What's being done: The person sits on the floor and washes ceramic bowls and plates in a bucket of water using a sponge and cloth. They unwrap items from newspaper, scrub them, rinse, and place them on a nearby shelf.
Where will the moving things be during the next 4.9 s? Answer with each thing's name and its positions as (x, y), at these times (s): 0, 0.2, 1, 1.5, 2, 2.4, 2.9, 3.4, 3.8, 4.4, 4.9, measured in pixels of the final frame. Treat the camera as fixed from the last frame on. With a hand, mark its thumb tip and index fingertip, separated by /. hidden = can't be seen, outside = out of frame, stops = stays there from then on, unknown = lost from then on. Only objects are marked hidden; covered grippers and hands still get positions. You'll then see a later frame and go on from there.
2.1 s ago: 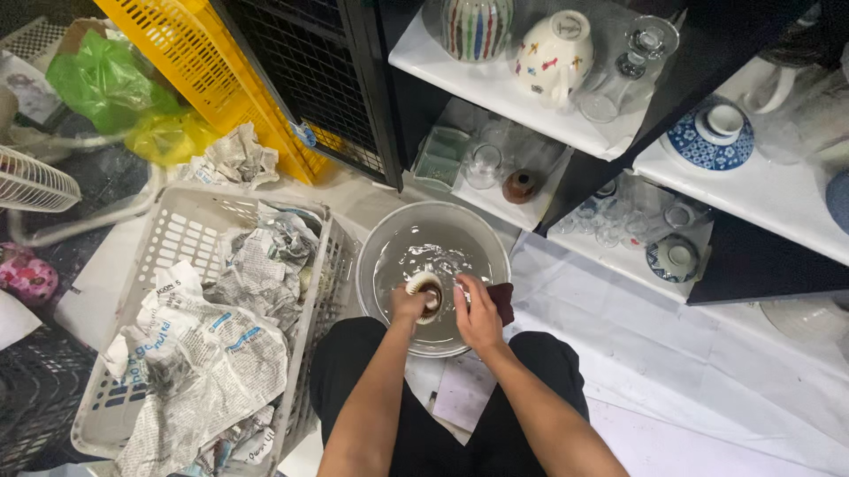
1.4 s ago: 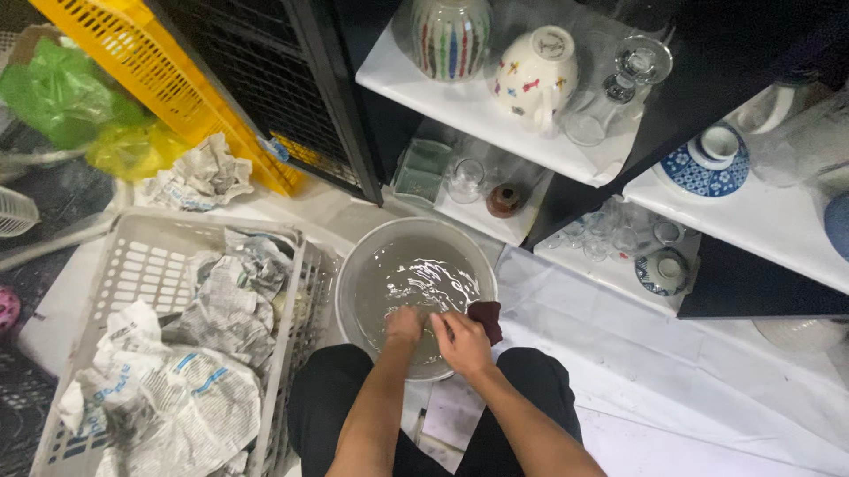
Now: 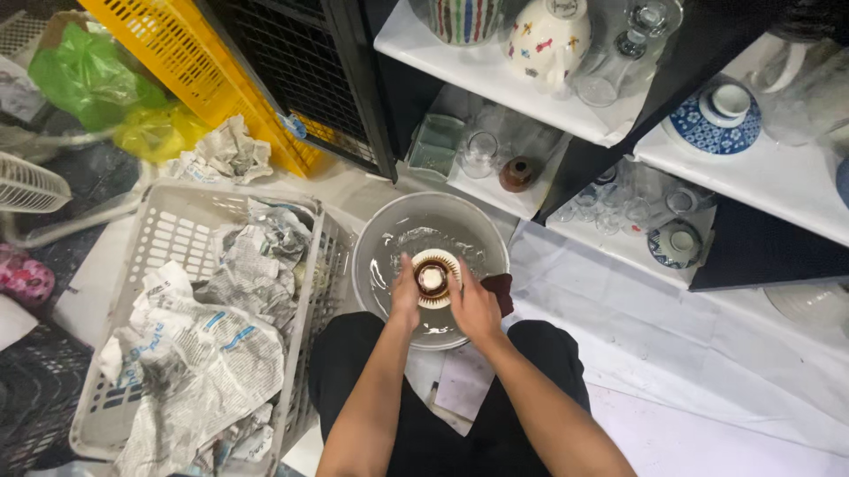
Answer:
cream and brown ceramic lid: (432, 278) (436, 278) (437, 285) (430, 291) (441, 290) (444, 289) (439, 290) (435, 294) (439, 296) (433, 269) (434, 267)
left hand: (404, 255)/(421, 263) (413, 260)/(419, 261) (414, 276)/(423, 275) (432, 278)/(430, 280) (447, 297)/(435, 278) (459, 314)/(428, 262) (456, 314)/(419, 260) (456, 311)/(421, 265) (457, 313)/(423, 264) (434, 298)/(430, 283) (434, 302)/(430, 302)
right hand: (452, 280)/(461, 258) (456, 275)/(463, 257) (442, 285)/(456, 254) (437, 298)/(444, 263) (461, 277)/(462, 259) (466, 274)/(466, 262) (462, 285)/(459, 263) (452, 278)/(455, 279) (450, 279)/(456, 280) (435, 282)/(442, 275) (443, 297)/(443, 284)

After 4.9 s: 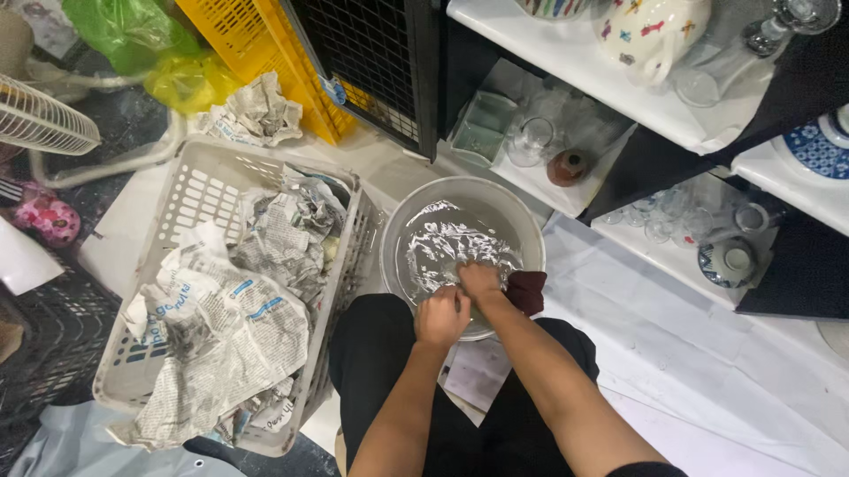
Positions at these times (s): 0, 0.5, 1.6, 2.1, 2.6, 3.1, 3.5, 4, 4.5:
cream and brown ceramic lid: (459, 256) (460, 254) (465, 249) (485, 249) (472, 254) (462, 265) (477, 245) (499, 252) (500, 262)
left hand: (460, 294)/(455, 293) (461, 289)/(454, 295) (450, 251)/(449, 236) (453, 265)/(479, 244) (444, 266)/(461, 229) (437, 268)/(444, 236) (460, 307)/(447, 281) (460, 321)/(459, 304) (475, 270)/(469, 245)
right hand: (464, 286)/(465, 273) (462, 259)/(466, 249) (488, 289)/(489, 257) (499, 254)/(490, 231) (508, 270)/(482, 236) (496, 270)/(483, 247) (495, 264)/(499, 242) (512, 266)/(521, 252) (506, 263)/(496, 274)

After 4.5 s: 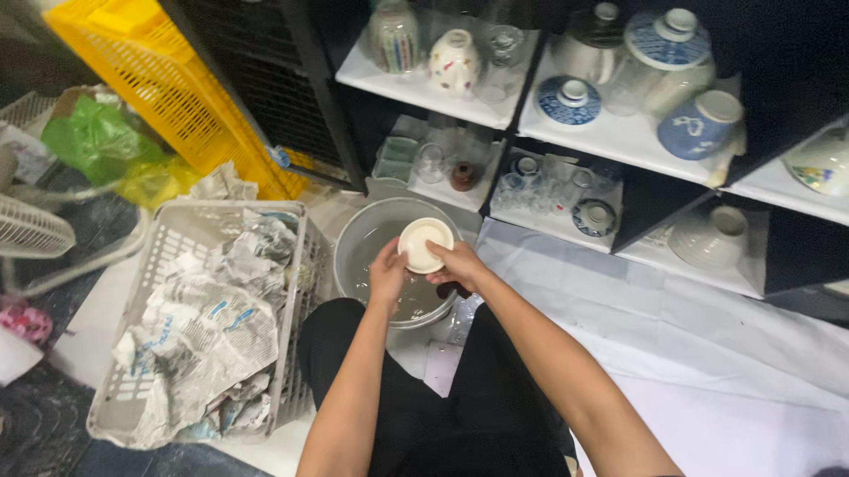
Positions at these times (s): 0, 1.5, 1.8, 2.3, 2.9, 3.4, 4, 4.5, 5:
cream and brown ceramic lid: (426, 245) outside outside outside outside hidden hidden hidden hidden
left hand: (407, 254)/(400, 239) outside outside (835, 261)/outside (804, 269)/(833, 222) (480, 253)/(488, 240) (163, 255)/(161, 241) (241, 262)/(234, 254) (252, 271)/(227, 270)
right hand: (429, 243)/(427, 257) outside outside outside outside (577, 233)/(579, 226) (395, 299)/(407, 290) (384, 296)/(385, 288) (380, 276)/(384, 265)

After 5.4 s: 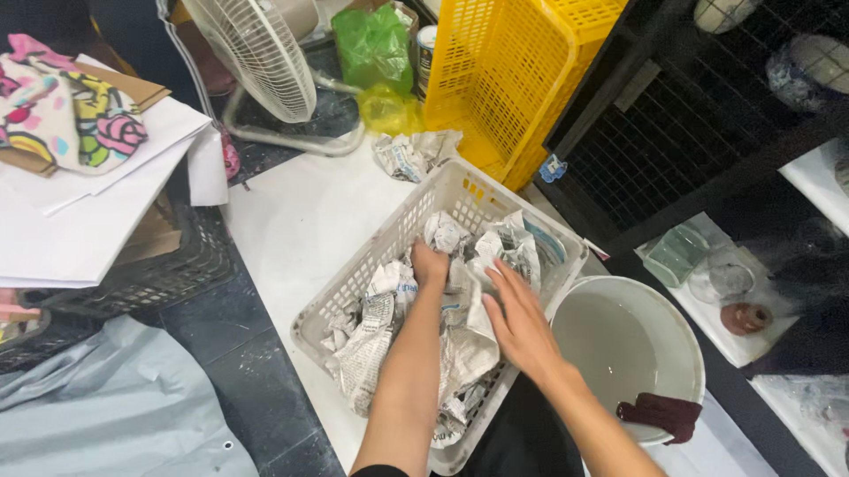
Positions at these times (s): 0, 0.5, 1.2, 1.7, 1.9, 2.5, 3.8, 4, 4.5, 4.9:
small white saucer: hidden hidden hidden (453, 306) (455, 310) (492, 319) (568, 311) (631, 338) (637, 380) (649, 390)
crumpled newspaper wrapper: (446, 235) (450, 225) (457, 248) (450, 315) (451, 323) (456, 317) (442, 305) stops
left hand: (437, 253)/(422, 243) (441, 238)/(428, 231) (440, 260)/(434, 252) (419, 315)/(413, 297) (422, 315)/(411, 296) (436, 316)/(446, 316) (444, 361)/(433, 351) (444, 366)/(434, 352) (617, 410)/(621, 393) (610, 399)/(596, 384)
right hand: (486, 300)/(488, 269) (473, 327)/(461, 276) (489, 289)/(502, 260) (513, 314)/(522, 299) (512, 326)/(540, 303) (516, 333)/(526, 309) (597, 326)/(594, 315) (653, 355)/(652, 344) (654, 392)/(664, 384) (673, 394)/(681, 385)

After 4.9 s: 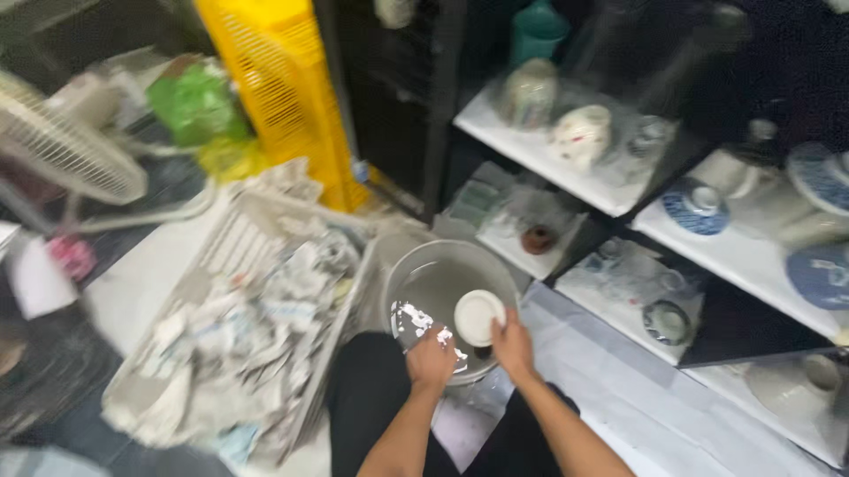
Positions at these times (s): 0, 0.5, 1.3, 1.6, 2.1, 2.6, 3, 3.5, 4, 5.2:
small white saucer: (480, 318) (455, 316) (445, 328) (452, 311) (454, 322) (453, 322) (454, 324) (454, 325) (453, 323) (456, 329)
left hand: (448, 336)/(440, 328) (445, 335)/(444, 332) (441, 336)/(441, 323) (443, 318)/(414, 297) (441, 321)/(427, 308) (449, 319)/(429, 310) (443, 320)/(430, 310) (444, 320)/(429, 312) (454, 325)/(427, 307) (461, 327)/(431, 319)
right hand: (495, 315)/(504, 306) (472, 319)/(475, 306) (458, 324)/(459, 318) (465, 313)/(466, 307) (460, 319)/(469, 314) (468, 317)/(474, 305) (460, 324)/(479, 309) (463, 318)/(474, 312) (466, 317)/(476, 303) (473, 318)/(478, 312)

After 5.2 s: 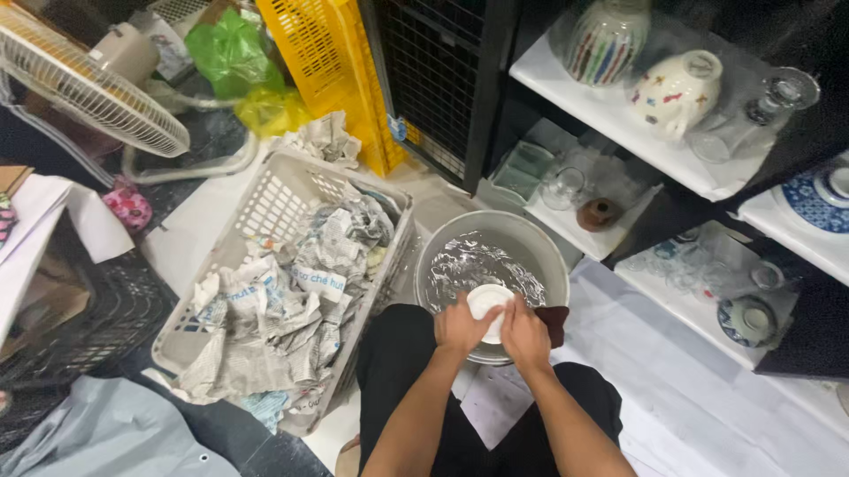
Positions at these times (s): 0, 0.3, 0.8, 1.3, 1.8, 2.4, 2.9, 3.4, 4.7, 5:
left hand: (495, 309)/(462, 298) (482, 295)/(463, 297) (493, 316)/(468, 290) (488, 306)/(473, 287) (479, 287)/(469, 291) (481, 300)/(480, 291) (473, 307)/(465, 300) (475, 311)/(471, 303) (480, 314)/(475, 302) (476, 299)/(467, 303)
right hand: (509, 302)/(515, 294) (508, 300)/(513, 290) (511, 295)/(517, 283) (511, 295)/(516, 283) (506, 297)/(507, 284) (497, 303)/(497, 293) (503, 298)/(505, 294) (501, 307)/(501, 305) stops

